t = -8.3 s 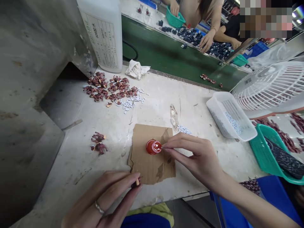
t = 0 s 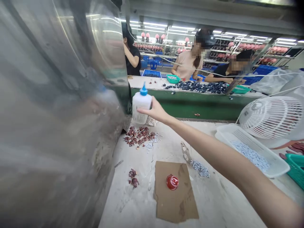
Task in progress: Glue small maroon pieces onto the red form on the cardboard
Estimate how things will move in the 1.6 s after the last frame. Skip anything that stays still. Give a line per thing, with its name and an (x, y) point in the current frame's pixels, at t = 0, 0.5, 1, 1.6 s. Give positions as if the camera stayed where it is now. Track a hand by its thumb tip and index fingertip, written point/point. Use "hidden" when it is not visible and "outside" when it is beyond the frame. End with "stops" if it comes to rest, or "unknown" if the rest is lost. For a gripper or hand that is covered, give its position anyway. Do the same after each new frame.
white glue bottle with blue nozzle: (141, 107) (256, 209) (256, 217) (259, 219)
right hand: (137, 110)/(142, 99) (246, 217)/(216, 173) (227, 219)/(206, 182) (220, 211)/(210, 187)

